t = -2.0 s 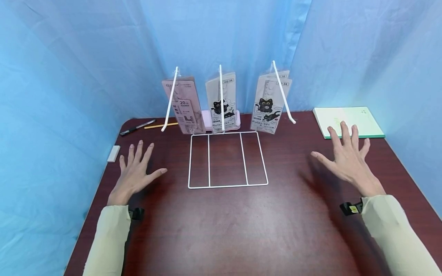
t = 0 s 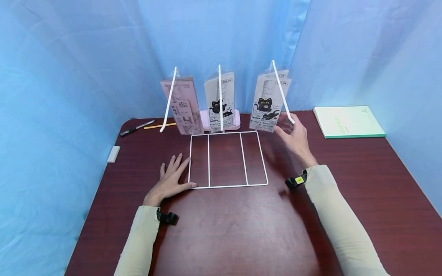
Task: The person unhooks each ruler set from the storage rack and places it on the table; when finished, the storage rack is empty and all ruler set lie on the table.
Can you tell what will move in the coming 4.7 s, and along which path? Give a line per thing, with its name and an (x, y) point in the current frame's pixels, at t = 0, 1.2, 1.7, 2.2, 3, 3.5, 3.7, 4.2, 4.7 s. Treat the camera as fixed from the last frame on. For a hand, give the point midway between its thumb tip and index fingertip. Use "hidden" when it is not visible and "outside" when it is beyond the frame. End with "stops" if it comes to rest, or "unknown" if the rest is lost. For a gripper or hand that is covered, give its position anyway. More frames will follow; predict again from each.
white ruler set with leaping black cat: (269, 104) (268, 107) (269, 111) (270, 116) (272, 123) (275, 127) (276, 129) (278, 136) (280, 141)
right hand: (281, 120) (273, 127) (274, 131) (275, 135) (278, 141) (280, 146) (281, 148) (283, 155) (285, 160)

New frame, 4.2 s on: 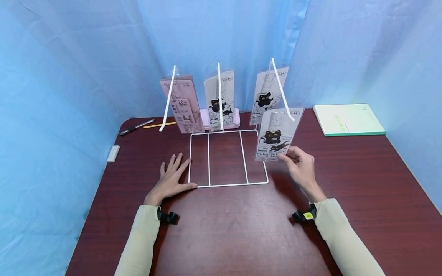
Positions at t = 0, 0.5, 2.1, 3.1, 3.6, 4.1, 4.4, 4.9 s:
white ruler set with leaping black cat: (278, 135) (280, 139) (306, 147) (310, 140) (301, 143) (295, 147) (291, 151) (287, 158)
right hand: (283, 154) (285, 159) (302, 168) (310, 161) (308, 162) (307, 164) (304, 166) (301, 170)

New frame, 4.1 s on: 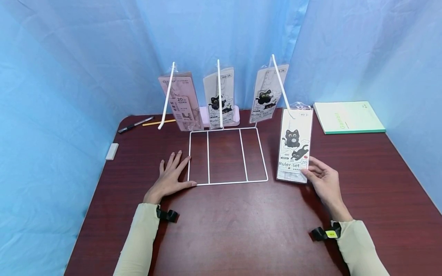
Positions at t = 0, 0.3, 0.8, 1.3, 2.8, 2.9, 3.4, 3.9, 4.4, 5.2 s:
white ruler set with leaping black cat: (295, 145) (290, 149) (287, 156) (284, 158) stops
right hand: (306, 162) (304, 164) (301, 168) (299, 167) (299, 142) (297, 138) (286, 122) (280, 115) (271, 112) (271, 118)

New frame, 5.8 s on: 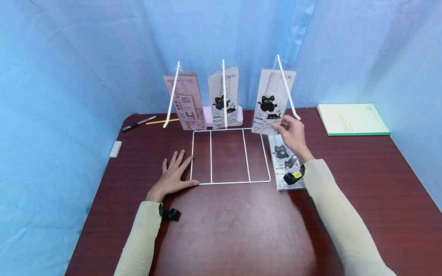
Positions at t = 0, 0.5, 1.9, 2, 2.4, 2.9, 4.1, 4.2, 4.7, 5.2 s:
white ruler set with peeking black cat: (273, 102) (274, 105) (279, 117) (279, 117) (279, 120) (280, 125) (284, 135) (285, 137) (286, 143) (289, 147)
right hand: (275, 124) (277, 127) (282, 139) (283, 139) (283, 142) (284, 148) (288, 158) (288, 159) (289, 166) (290, 171)

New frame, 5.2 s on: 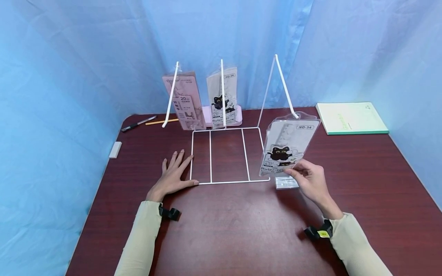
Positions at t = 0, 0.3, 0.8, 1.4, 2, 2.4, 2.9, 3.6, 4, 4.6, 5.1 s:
white ruler set with peeking black cat: (288, 147) (292, 150) (313, 147) (322, 140) (325, 139) (326, 141) (325, 147) (319, 154) (313, 155) stops
right hand: (289, 171) (291, 171) (304, 171) (317, 165) (326, 159) (332, 158) (335, 159) (332, 162) (327, 162) stops

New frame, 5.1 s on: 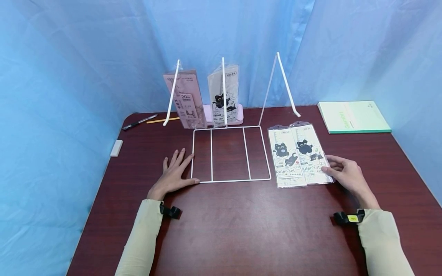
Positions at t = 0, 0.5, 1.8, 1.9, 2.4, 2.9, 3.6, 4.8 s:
right hand: (325, 161) (325, 163) (289, 139) (284, 137) (262, 128) (250, 121) (241, 116) (237, 119)

